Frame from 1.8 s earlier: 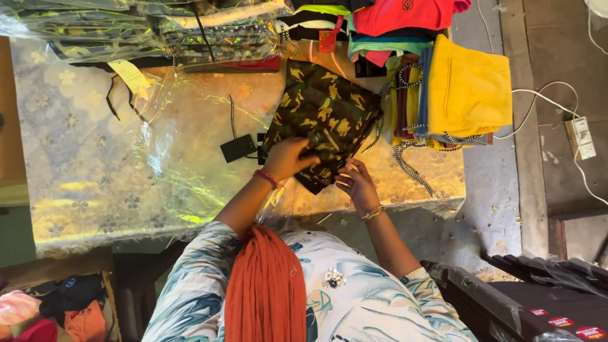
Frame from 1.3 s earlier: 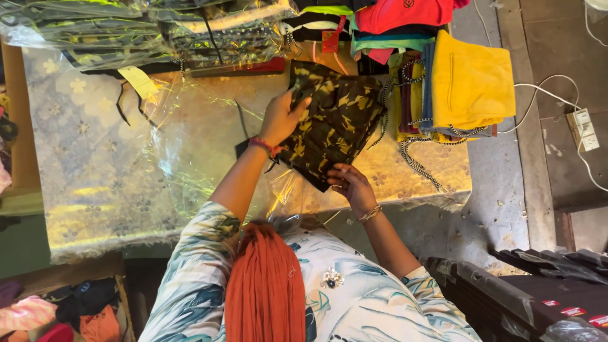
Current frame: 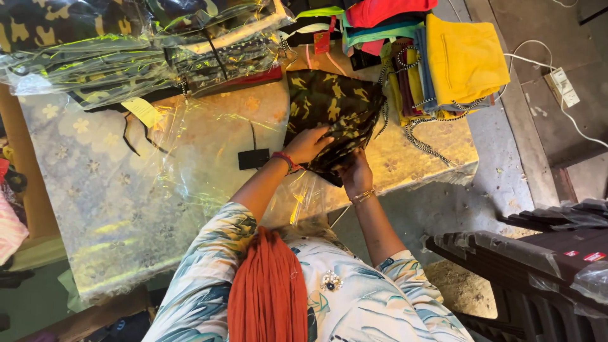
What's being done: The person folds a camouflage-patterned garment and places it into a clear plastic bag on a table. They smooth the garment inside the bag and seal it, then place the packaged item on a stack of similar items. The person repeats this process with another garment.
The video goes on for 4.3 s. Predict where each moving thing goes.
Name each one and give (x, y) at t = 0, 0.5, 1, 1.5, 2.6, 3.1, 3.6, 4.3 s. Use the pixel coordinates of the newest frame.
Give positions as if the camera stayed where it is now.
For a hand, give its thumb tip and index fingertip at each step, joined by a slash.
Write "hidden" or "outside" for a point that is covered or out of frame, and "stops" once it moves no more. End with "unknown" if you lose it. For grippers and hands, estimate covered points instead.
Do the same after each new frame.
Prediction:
green camouflage garment: (333, 122) (324, 122) (330, 175) (219, 178) (224, 177) (258, 169) (299, 154) (314, 163)
clear plastic bag: (214, 166) (214, 166) (214, 166) (214, 166) (214, 166) (214, 166) (214, 166) (199, 193)
left hand: (334, 139)/(336, 131) (325, 130)/(325, 123) (339, 234)/(347, 201) (184, 203)/(207, 191) (229, 209)/(193, 189) (229, 201)/(200, 181) (245, 209)/(224, 179) (184, 197)/(187, 195)
right hand: (357, 148)/(350, 143) (356, 161)/(370, 144) (352, 170)/(340, 157) (244, 171)/(252, 147) (235, 177)/(245, 135) (247, 175)/(253, 162) (291, 166)/(294, 153) (308, 173)/(312, 162)

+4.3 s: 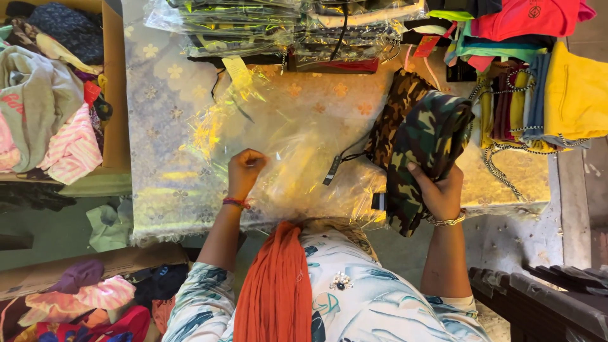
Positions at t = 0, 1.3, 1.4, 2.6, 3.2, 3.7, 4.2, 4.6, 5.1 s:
green camouflage garment: (425, 157) (344, 159) (344, 160) (351, 160) (351, 158) (332, 179) (341, 185) (320, 171) (318, 158)
clear plastic bag: (271, 157) (261, 153) (259, 155) (215, 167) (218, 148) (252, 132) (271, 136) (278, 143) (277, 144)
left hand: (262, 157)/(264, 155) (273, 157)/(277, 150) (278, 159)/(275, 147) (190, 198)/(134, 222) (251, 180)/(251, 154) (292, 157)/(297, 149) (312, 174)/(318, 159) (338, 181)/(344, 164) (329, 197)/(335, 179)
right hand: (413, 165)/(419, 155) (336, 172)/(342, 159) (337, 172)/(343, 158) (338, 169)/(347, 158) (346, 168)/(347, 138) (351, 200)/(325, 174) (336, 189)/(327, 165) (320, 184)/(317, 170) (319, 153)/(316, 137)

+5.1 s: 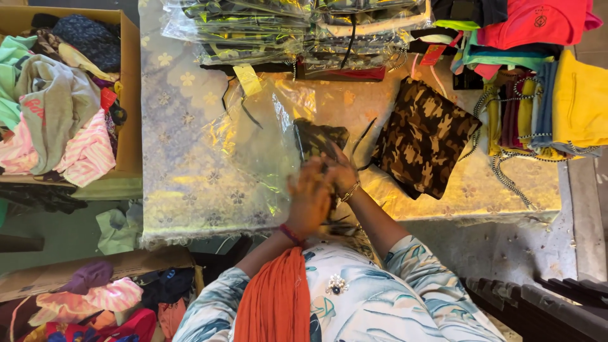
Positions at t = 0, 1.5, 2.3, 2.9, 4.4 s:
green camouflage garment: (321, 161) (323, 158) (313, 154) (318, 159) (304, 136)
clear plastic bag: (280, 147) (313, 150) (305, 139) (309, 142) (303, 137)
left hand: (331, 199)/(337, 182) (303, 200)/(289, 180) (298, 198)/(287, 175) (299, 202)/(283, 180) (296, 206)/(289, 184)
right hand: (322, 157)/(320, 141) (325, 185)/(334, 156) (304, 137)/(323, 115) (310, 191)/(312, 165) (318, 185)/(302, 161)

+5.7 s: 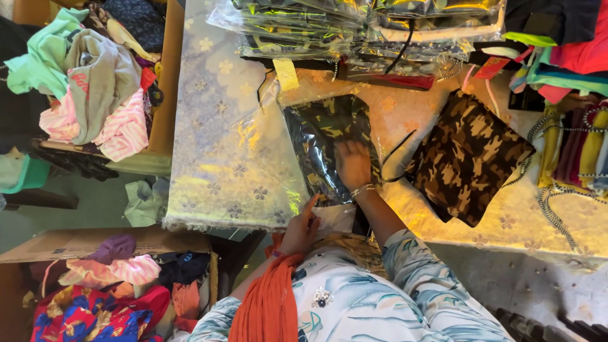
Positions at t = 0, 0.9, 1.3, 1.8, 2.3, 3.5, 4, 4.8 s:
left hand: (319, 220)/(315, 194) (311, 217)/(312, 191) (311, 217)/(313, 195) (336, 201)/(338, 194) (337, 201)/(336, 197) (311, 214)/(317, 194) (300, 215)/(310, 194) (296, 195)/(298, 191)
right hand: (338, 153)/(337, 144) (336, 174)/(340, 153) (348, 196)/(345, 170) (360, 214)/(372, 208) (358, 209)/(361, 217) (340, 202)/(329, 180) (351, 212)/(346, 201) (358, 222)/(365, 212)

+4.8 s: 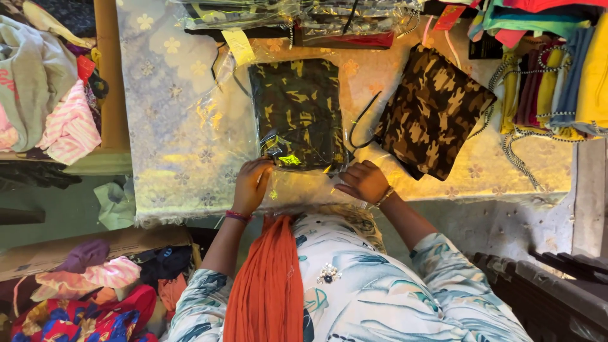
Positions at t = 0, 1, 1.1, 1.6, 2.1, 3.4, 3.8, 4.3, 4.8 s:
green camouflage garment: (297, 115) (293, 111) (295, 112) (295, 110) (299, 106) outside outside outside outside
clear plastic bag: (297, 122) (293, 116) (295, 118) (295, 112) (299, 107) outside outside outside outside
left hand: (270, 170)/(272, 166) (269, 179)/(270, 166) (267, 178)/(270, 167) (266, 163)/(261, 166) (297, 172)/(302, 159) outside outside outside (306, 168)/(287, 137)
right hand: (338, 188)/(343, 177) (355, 168)/(344, 159) (351, 167)/(345, 162) (347, 151)/(346, 151) (346, 144)/(354, 142) (331, 177)/(325, 164) (334, 179)/(326, 167) (333, 179)/(326, 167) (370, 164)/(371, 155)

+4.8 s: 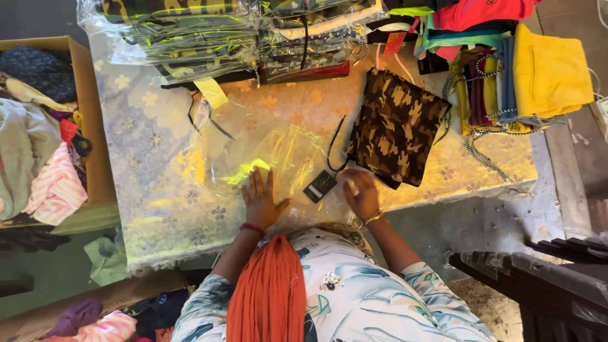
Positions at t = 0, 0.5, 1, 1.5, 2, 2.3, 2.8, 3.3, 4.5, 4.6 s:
brown camouflage garment: (398, 127) (398, 127) (398, 127) (403, 106) (398, 101) (436, 98) (359, 123) (283, 151) (290, 160) (295, 153)
left hand: (289, 196)/(267, 169) (296, 185)/(281, 160) (302, 188)/(288, 162) (304, 193)/(290, 167) (306, 193)/(291, 167) (304, 185)/(288, 163) (314, 173)/(335, 172) (277, 175)/(273, 171) (289, 185)/(261, 170) (308, 184)/(288, 164)
right hand: (347, 183)/(346, 174) (376, 155)/(378, 138) (357, 159)/(375, 128) (386, 132)/(384, 129) (392, 127)/(391, 127) (461, 105)/(444, 100) (395, 109)/(372, 108) (331, 195)/(323, 185) (310, 157)/(311, 127) (299, 158)/(299, 132)

